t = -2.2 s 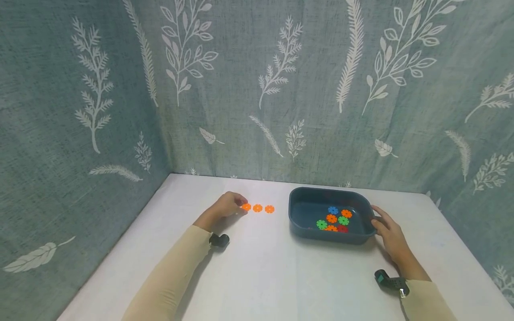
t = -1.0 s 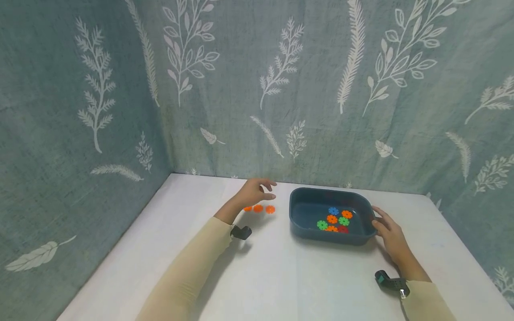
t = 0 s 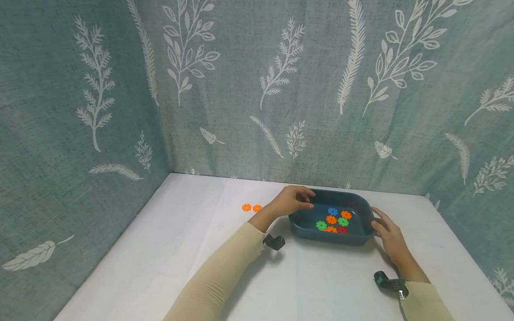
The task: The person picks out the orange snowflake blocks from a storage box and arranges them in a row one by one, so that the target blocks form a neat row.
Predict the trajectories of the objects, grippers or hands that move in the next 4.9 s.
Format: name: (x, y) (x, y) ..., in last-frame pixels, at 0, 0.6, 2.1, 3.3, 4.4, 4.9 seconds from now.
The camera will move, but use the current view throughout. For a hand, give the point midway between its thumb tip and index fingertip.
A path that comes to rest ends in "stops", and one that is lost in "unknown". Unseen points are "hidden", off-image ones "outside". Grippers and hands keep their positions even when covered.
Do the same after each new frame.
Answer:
orange snowflake block: (331, 219) (331, 219) (331, 219) (331, 219) (328, 208) (328, 206)
left hand: (307, 200) (308, 201) (329, 203) (326, 218) (326, 209) (324, 207)

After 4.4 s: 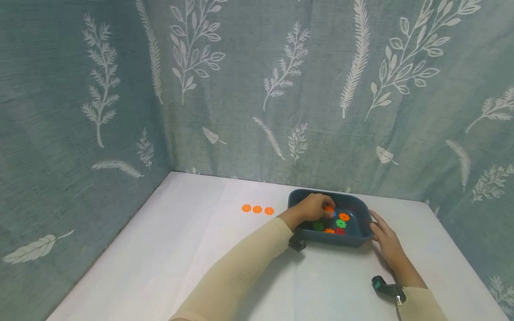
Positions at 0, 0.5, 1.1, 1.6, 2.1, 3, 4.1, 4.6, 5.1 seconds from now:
orange snowflake block: (328, 210) (328, 209) (307, 206) (285, 206) (269, 206) (246, 204) (233, 205) stops
left hand: (327, 211) (325, 209) (304, 207) (282, 206) (266, 207) (243, 205) (230, 206) stops

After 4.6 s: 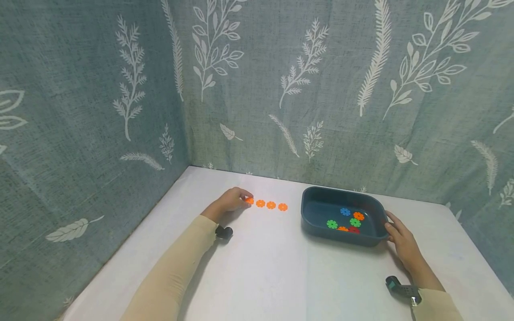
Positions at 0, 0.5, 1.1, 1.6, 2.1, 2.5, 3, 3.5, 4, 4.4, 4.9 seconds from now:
left hand: (245, 201) (245, 200) (245, 201) (261, 188) (296, 190) (324, 199) (340, 218) (339, 226) (334, 228) (333, 227) (334, 223)

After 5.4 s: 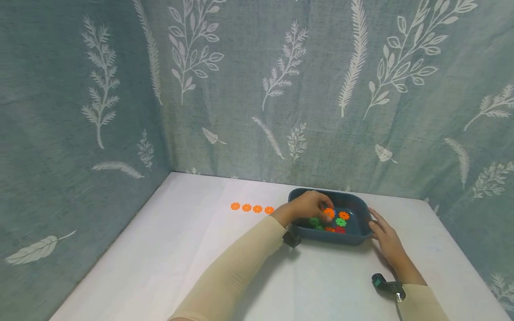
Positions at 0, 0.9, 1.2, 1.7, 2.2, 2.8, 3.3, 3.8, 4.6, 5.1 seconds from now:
orange snowflake block: (328, 214) (292, 205) (275, 203) (244, 200) (228, 204) (221, 204) stops
left hand: (325, 215) (288, 206) (270, 203) (239, 201) (223, 204) (216, 205) (216, 206) (254, 197) (315, 208) (325, 220)

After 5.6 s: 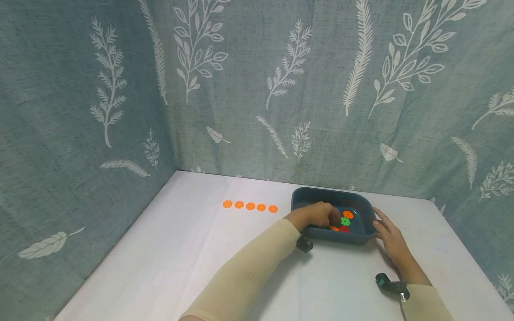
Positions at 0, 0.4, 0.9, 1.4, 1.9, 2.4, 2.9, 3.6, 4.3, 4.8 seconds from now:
orange snowflake block: (335, 229) (334, 227) (332, 221) (330, 220) (325, 211) (316, 201) (306, 201) (282, 199) (256, 202) (239, 201)
left hand: (328, 226) (326, 225) (328, 223) (325, 215) (320, 206) (311, 198) (301, 202) (278, 200) (252, 202) (236, 202)

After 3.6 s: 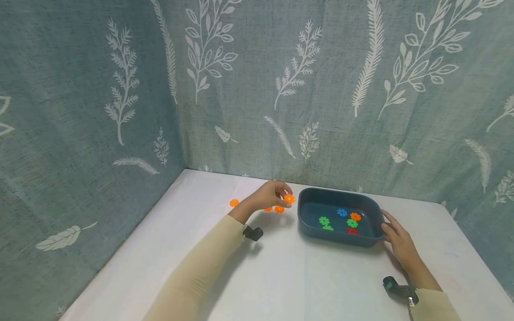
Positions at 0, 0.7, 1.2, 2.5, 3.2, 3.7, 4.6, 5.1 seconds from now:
orange snowflake block: (289, 199) (263, 202) (246, 200) (222, 201) (223, 201) (223, 202) hidden hidden
left hand: (285, 200) (259, 202) (243, 201) (218, 201) (218, 202) (238, 185) (325, 217) (324, 228)

